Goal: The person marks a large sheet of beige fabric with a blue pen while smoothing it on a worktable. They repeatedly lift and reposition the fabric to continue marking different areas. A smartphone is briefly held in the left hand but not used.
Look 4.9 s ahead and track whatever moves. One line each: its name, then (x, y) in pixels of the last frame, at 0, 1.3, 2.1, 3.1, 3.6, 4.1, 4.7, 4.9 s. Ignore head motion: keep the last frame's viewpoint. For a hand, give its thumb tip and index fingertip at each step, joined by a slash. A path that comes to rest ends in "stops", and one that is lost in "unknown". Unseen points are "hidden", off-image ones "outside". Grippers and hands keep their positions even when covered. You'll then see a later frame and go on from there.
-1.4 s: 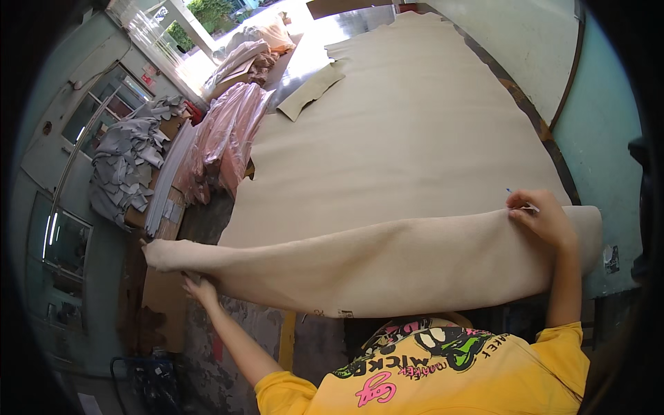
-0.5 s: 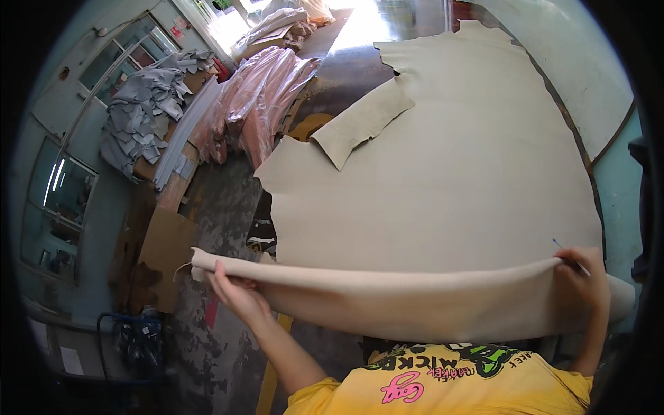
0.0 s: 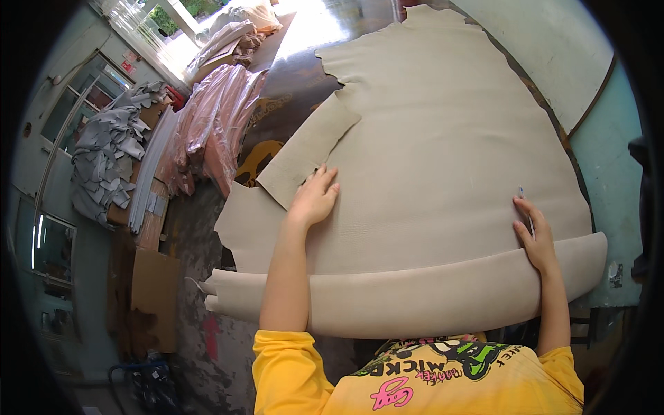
large beige leather-like sheet: (420, 197) (385, 188) stops
blue-tipped pen: (527, 211) (357, 163) (376, 135) (354, 122) (351, 122) (373, 139) (363, 122) (347, 117)
right hand: (518, 223)/(518, 202) (355, 175)/(355, 175) (369, 143)/(367, 147) (348, 131)/(348, 132) (346, 128)/(350, 133) (369, 145)/(370, 150) (353, 128)/(353, 136) (340, 118)/(341, 125)

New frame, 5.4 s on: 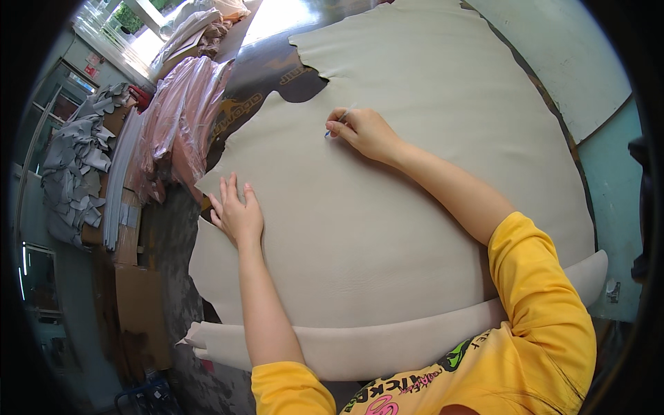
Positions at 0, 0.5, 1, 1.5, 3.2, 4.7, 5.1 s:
blue-tipped pen: (340, 120) (387, 83) (388, 68) (388, 76) (378, 70) (374, 79) (374, 78)
right hand: (331, 125)/(333, 127) (378, 83)/(377, 89) (378, 67)/(378, 74) (378, 76)/(378, 83) (367, 74)/(368, 80) (365, 81)/(367, 82) (364, 81)/(368, 86)

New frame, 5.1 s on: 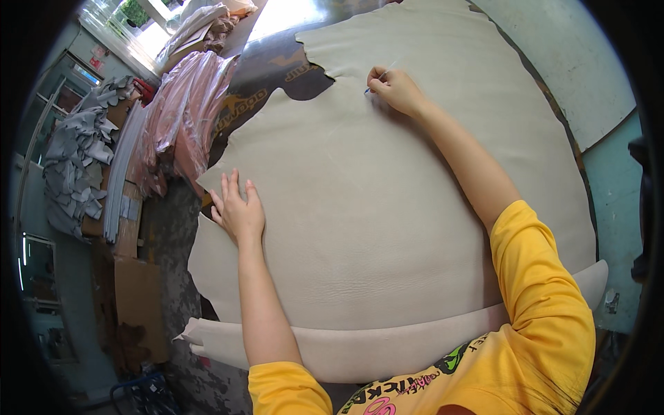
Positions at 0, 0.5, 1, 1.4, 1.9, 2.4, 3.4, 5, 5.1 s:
blue-tipped pen: (381, 78) (368, 98) (328, 140) (325, 141) (440, 104) (319, 137) (580, 162) (512, 102) (514, 103)
right hand: (371, 81)/(374, 86) (363, 101)/(364, 105) (321, 149)/(319, 154) (318, 154)/(321, 152) (415, 107)/(407, 112) (309, 141)/(312, 145) (572, 155)/(569, 154) (512, 100)/(512, 104) (516, 101)/(516, 105)

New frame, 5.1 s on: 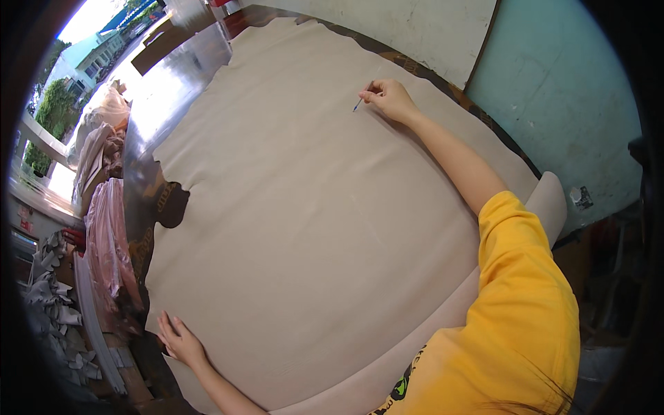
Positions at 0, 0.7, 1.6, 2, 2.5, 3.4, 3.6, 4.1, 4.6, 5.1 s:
blue-tipped pen: (364, 94) (411, 76) (417, 78) (366, 77) (382, 75) (380, 69) (407, 68) (386, 81) (420, 94) (439, 95)
right hand: (364, 93)/(368, 95) (402, 79)/(408, 81) (405, 81)/(408, 81) (360, 80)/(367, 81) (375, 80)/(375, 80) (375, 70)/(374, 73) (400, 63)/(399, 66) (385, 82)/(382, 85) (418, 97)/(415, 100) (437, 96)/(435, 99)

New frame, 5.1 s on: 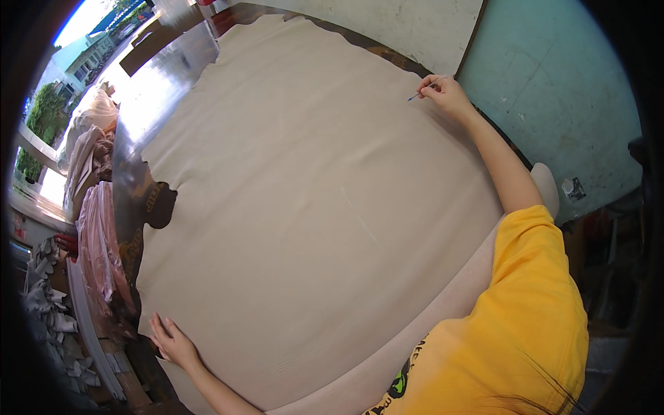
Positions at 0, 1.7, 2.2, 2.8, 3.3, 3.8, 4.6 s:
blue-tipped pen: (427, 88) (424, 109) (440, 97) (425, 110) (426, 117) (428, 112) (433, 101)
left hand: (166, 320)/(153, 314) (193, 401)/(198, 379) (385, 398)/(387, 396) (357, 398)/(362, 396) (349, 399)/(355, 395) outside (379, 401)/(369, 400)
right hand: (425, 90)/(423, 93) (417, 111)/(415, 113) (432, 98)/(431, 100) (421, 108)/(416, 114) (420, 117)/(417, 125) (423, 111)/(416, 116) (429, 100)/(421, 102)

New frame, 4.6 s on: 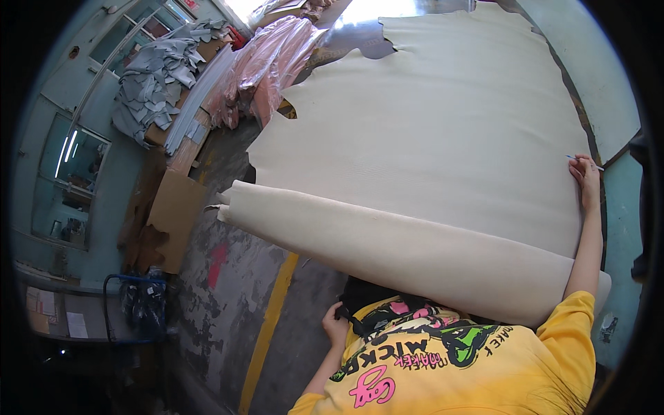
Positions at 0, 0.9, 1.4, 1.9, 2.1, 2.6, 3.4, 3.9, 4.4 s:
blue-tipped pen: (584, 163) (586, 166) (588, 167) (588, 166) (588, 163) (589, 161) (536, 130) (471, 105) (472, 120)
smartphone in pink case: hidden (342, 323) (351, 317) (333, 320) (297, 315) (279, 286) (333, 313) (250, 297) (249, 299)
left hand: (344, 312)/(340, 304) (347, 326)/(343, 317) (353, 322)/(345, 312) (331, 324)/(324, 318) (281, 302)/(280, 302) (246, 273)/(260, 280) (328, 326)/(323, 316) (243, 311)/(240, 300) (245, 309)/(244, 285)
right hand: (582, 159)/(577, 156) (584, 162)/(579, 158) (586, 163)/(581, 159) (587, 162)/(581, 158) (588, 158)/(582, 154) (589, 156)/(583, 152) (534, 125)/(524, 123) (465, 100)/(457, 99) (463, 124)/(460, 128)

